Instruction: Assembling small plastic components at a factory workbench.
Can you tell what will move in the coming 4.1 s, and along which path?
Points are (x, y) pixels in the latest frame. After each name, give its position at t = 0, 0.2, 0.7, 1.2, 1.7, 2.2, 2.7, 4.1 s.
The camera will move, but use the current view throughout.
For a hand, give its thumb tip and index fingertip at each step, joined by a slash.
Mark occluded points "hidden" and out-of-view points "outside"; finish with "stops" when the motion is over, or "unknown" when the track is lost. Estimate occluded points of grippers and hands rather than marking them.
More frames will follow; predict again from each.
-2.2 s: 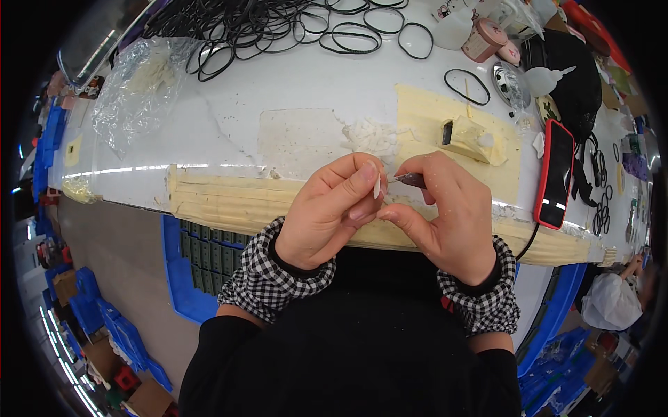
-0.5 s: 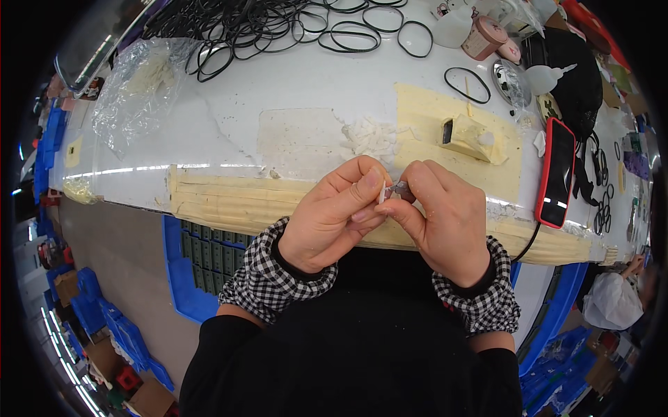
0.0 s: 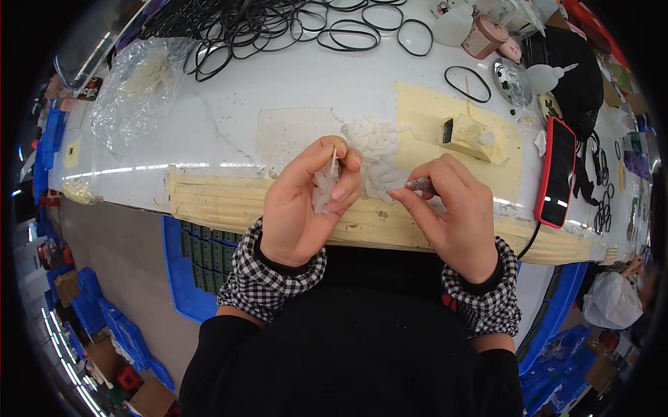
small metal trimming knife: (420, 185) (391, 199) (419, 199) (403, 196) (401, 197) (402, 197) (400, 201) (417, 185)
handful of white plastic pieces: (322, 192) (322, 185) (355, 185) hidden hidden hidden hidden hidden
left hand: (323, 145)/(343, 157) (320, 145)/(343, 143) (376, 174)/(386, 185) (375, 173)/(383, 200) (375, 173)/(382, 202) (373, 170)/(381, 200) (374, 171)/(382, 201) (374, 162)/(391, 183)
right hand: (396, 196)/(418, 185) (391, 206)/(401, 195) (387, 205)/(405, 185) (377, 217)/(408, 197) (379, 218)/(403, 196) (378, 216)/(404, 196) (376, 219)/(401, 199) (380, 205)/(402, 178)

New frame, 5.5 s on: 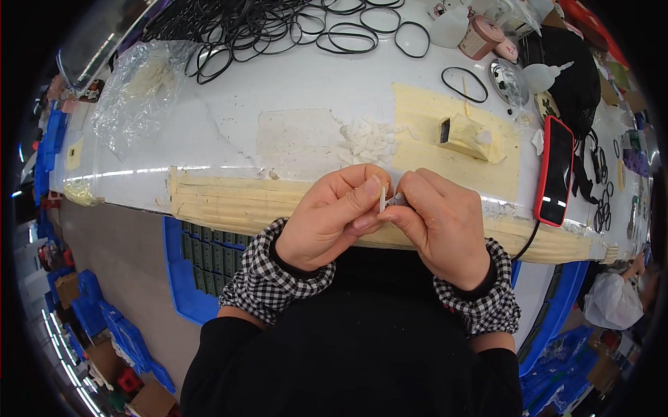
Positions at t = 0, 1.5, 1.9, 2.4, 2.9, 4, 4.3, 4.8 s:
small metal trimming knife: (399, 199) (414, 171) (404, 181) (394, 191) (395, 194) (400, 192) (437, 184) (427, 179)
small white plastic piece: hidden (389, 167) (373, 185) (377, 195) (377, 197) (343, 164) hidden hidden
left hand: (372, 176)/(384, 198) (344, 155)/(360, 150) (363, 162)/(378, 180) (366, 168)/(378, 192) (366, 171)/(378, 196) (332, 149)/(350, 154) (331, 148)/(349, 152) (342, 150)/(366, 163)
right hand: (377, 217)/(403, 199) (392, 178)/(404, 167) (376, 202)/(396, 177) (373, 210)/(402, 192) (374, 212)/(400, 195) (419, 192)/(409, 152) (445, 184)/(429, 144) (432, 177)/(426, 146)

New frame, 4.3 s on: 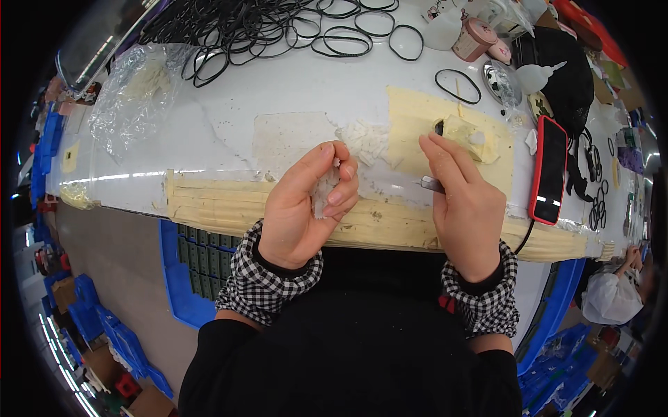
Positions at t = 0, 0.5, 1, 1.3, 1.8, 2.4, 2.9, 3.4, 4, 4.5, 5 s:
small metal trimming knife: (431, 185) (422, 180) (455, 196) (439, 195) (397, 195) (395, 195) (394, 198) (418, 182) (393, 164) (413, 192) (395, 185)
handful of white plastic pieces: (325, 191) (334, 201) hidden hidden hidden hidden hidden (339, 215) (319, 189) (342, 179) (344, 220)
small white plastic piece: hidden hidden (394, 177) (380, 191) (378, 198) (378, 199) (378, 199) (365, 185) hidden hidden hidden
left hand: (326, 149)/(344, 153) (337, 152)/(361, 164) (372, 173)/(385, 165) (368, 171)/(380, 183) (369, 171)/(375, 203) unknown
right hand: (439, 185)/(423, 146) (427, 177)/(420, 148) (407, 184)/(414, 165) (389, 198)/(405, 179) (375, 213)/(400, 189) (373, 213)/(399, 196) (373, 216)/(399, 199) (391, 195)/(415, 184) (396, 173)/(401, 161) (388, 191)/(392, 183) (370, 204)/(398, 182)

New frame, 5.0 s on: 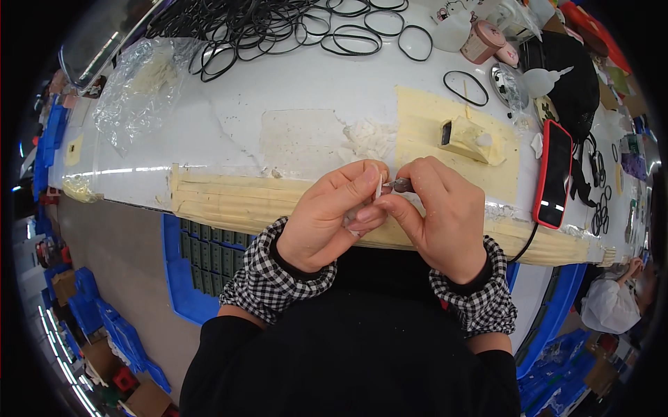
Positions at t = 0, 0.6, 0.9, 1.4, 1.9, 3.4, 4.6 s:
small metal trimming knife: (402, 185) (396, 188) (399, 186) (399, 190) (441, 181) (410, 193) (400, 197)
left hand: (368, 162)/(381, 188) (369, 164)/(379, 192) (371, 162)/(381, 190) (372, 164)/(383, 191) (362, 155)/(378, 185) (377, 173)/(386, 193) (376, 174)/(383, 196)
right hand: (377, 203)/(405, 182) (377, 202)/(405, 190) (376, 202)/(406, 189) (379, 201)/(410, 190) (419, 183)/(432, 175) (381, 210)/(413, 191) (380, 214)/(409, 198)

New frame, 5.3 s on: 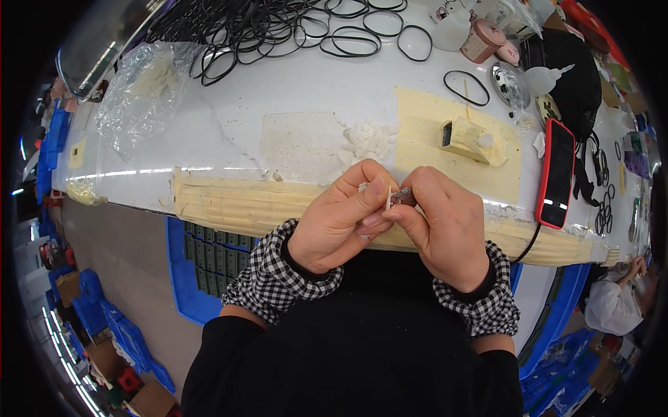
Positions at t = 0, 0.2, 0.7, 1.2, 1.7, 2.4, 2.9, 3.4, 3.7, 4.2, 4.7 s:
small metal trimming knife: (404, 196) (401, 201) (404, 167) (406, 171) (404, 174) (418, 203) (399, 197) (399, 196) (396, 199) stops
left hand: (377, 176)/(386, 191) (376, 177)/(384, 196) (319, 153)/(334, 156) (319, 149)/(335, 154) (327, 151)/(347, 157) (365, 167)/(379, 190) (369, 172)/(378, 200) (369, 173)/(378, 199) (368, 173)/(376, 200) (368, 176)/(374, 198) (371, 178)/(376, 197)
right hand: (380, 214)/(406, 197) (380, 218)/(406, 200) (408, 174)/(403, 156) (408, 179)/(408, 165) (404, 180)/(407, 168) (383, 206)/(399, 190) (378, 211)/(408, 197) (380, 210)/(407, 198) (380, 213)/(407, 201) (380, 213)/(415, 199) (381, 214)/(412, 204)

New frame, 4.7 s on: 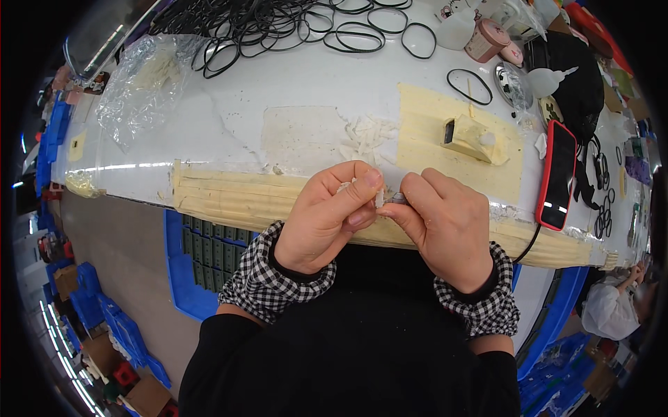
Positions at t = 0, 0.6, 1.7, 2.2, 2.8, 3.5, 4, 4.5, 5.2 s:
small metal trimming knife: (398, 198) (408, 166) (399, 190) (397, 196) (395, 197) (398, 202) (410, 210) (395, 176) (412, 168)
handful of white plastic pieces: hidden (331, 191) hidden (344, 184) (340, 186) (339, 188) (348, 213) (299, 175) (308, 183)
left hand: (373, 173)/(377, 192) (334, 146)/(348, 162) (370, 163)/(379, 191) (369, 171)/(376, 190) (371, 177)/(376, 193) (371, 178)/(373, 194) (362, 161)/(368, 193) (291, 137)/(301, 153) (306, 141)/(320, 157)
right hand: (381, 210)/(414, 201) (406, 172)/(410, 159) (376, 208)/(406, 193) (377, 212)/(407, 199) (377, 217)/(407, 200) (382, 216)/(415, 203) (383, 223)/(410, 207) (395, 181)/(396, 167) (405, 177)/(409, 166)

